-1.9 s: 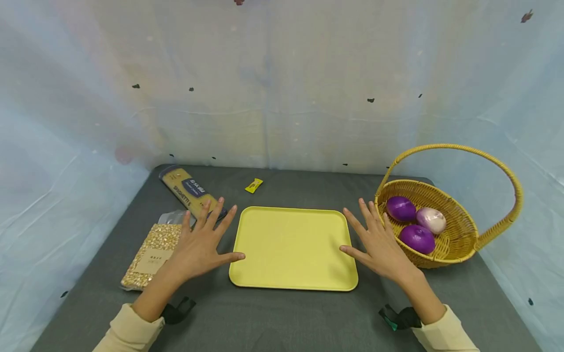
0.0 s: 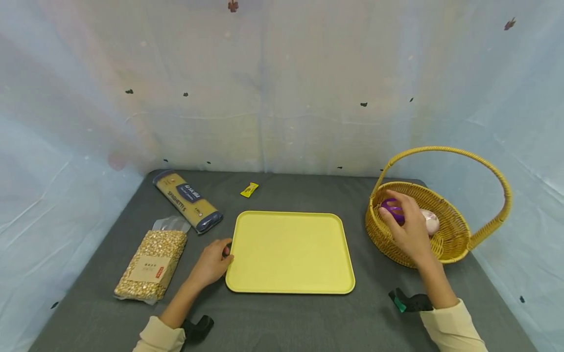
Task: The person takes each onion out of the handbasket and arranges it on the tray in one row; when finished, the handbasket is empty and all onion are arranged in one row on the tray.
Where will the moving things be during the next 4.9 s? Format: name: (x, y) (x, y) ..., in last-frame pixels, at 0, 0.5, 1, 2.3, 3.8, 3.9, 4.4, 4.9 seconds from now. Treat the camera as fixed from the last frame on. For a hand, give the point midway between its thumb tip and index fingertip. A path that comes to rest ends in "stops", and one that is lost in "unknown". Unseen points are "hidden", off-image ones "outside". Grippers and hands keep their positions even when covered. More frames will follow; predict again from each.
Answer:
right hand: (383, 201) (391, 198) (398, 193) (406, 181) (412, 178) (411, 178) (411, 179) (416, 178)

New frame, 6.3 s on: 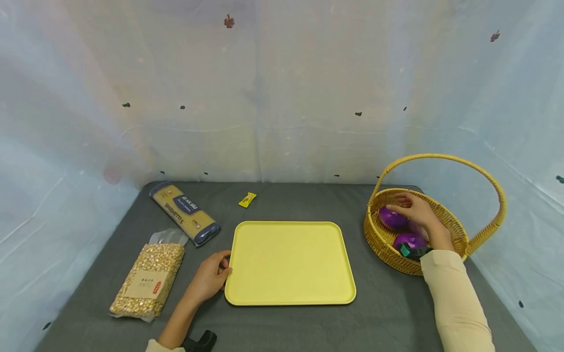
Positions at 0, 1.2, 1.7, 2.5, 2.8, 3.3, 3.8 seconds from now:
dark purple onion: (393, 218) (393, 215) (394, 212) (393, 203) (389, 206) (374, 210) (359, 220)
right hand: (390, 202) (385, 213) (387, 207) (387, 199) (382, 203) (368, 209) (352, 218)

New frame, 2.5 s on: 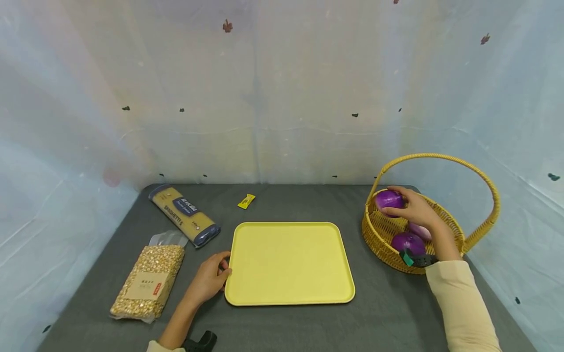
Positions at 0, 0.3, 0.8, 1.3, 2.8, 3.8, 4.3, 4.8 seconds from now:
dark purple onion: (389, 202) (386, 205) (371, 209) (356, 219) (311, 227) (284, 234) (274, 238) (267, 240)
right hand: (384, 199) (380, 203) (365, 208) (350, 218) (304, 228) (274, 236) (265, 241) (257, 242)

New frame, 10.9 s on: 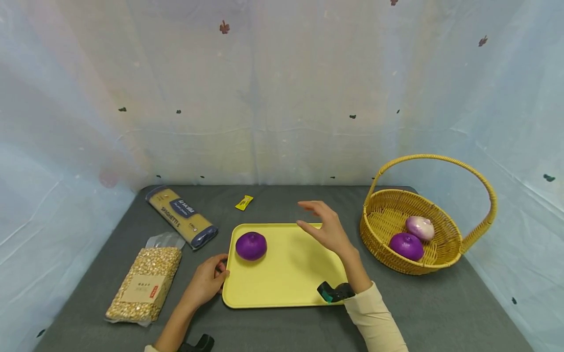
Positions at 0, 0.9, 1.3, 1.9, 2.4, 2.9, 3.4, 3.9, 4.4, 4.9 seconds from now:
right hand: (295, 215) (314, 210) (323, 209) (340, 207) (353, 204) (363, 201) (372, 196) (384, 192) (389, 188) (395, 185)

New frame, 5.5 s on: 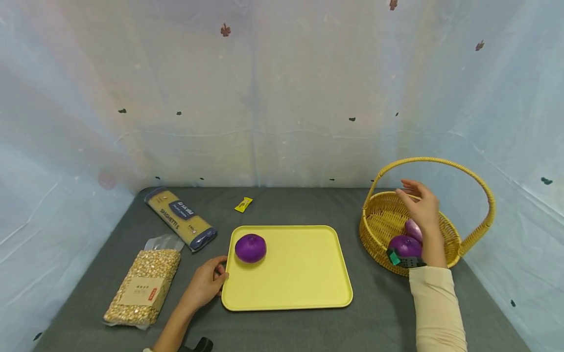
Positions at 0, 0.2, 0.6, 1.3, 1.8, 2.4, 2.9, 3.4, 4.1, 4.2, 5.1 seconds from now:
right hand: (398, 186) (400, 186) (403, 189) (413, 192) (418, 197) (419, 204) (418, 210) (415, 213) (409, 219) stops

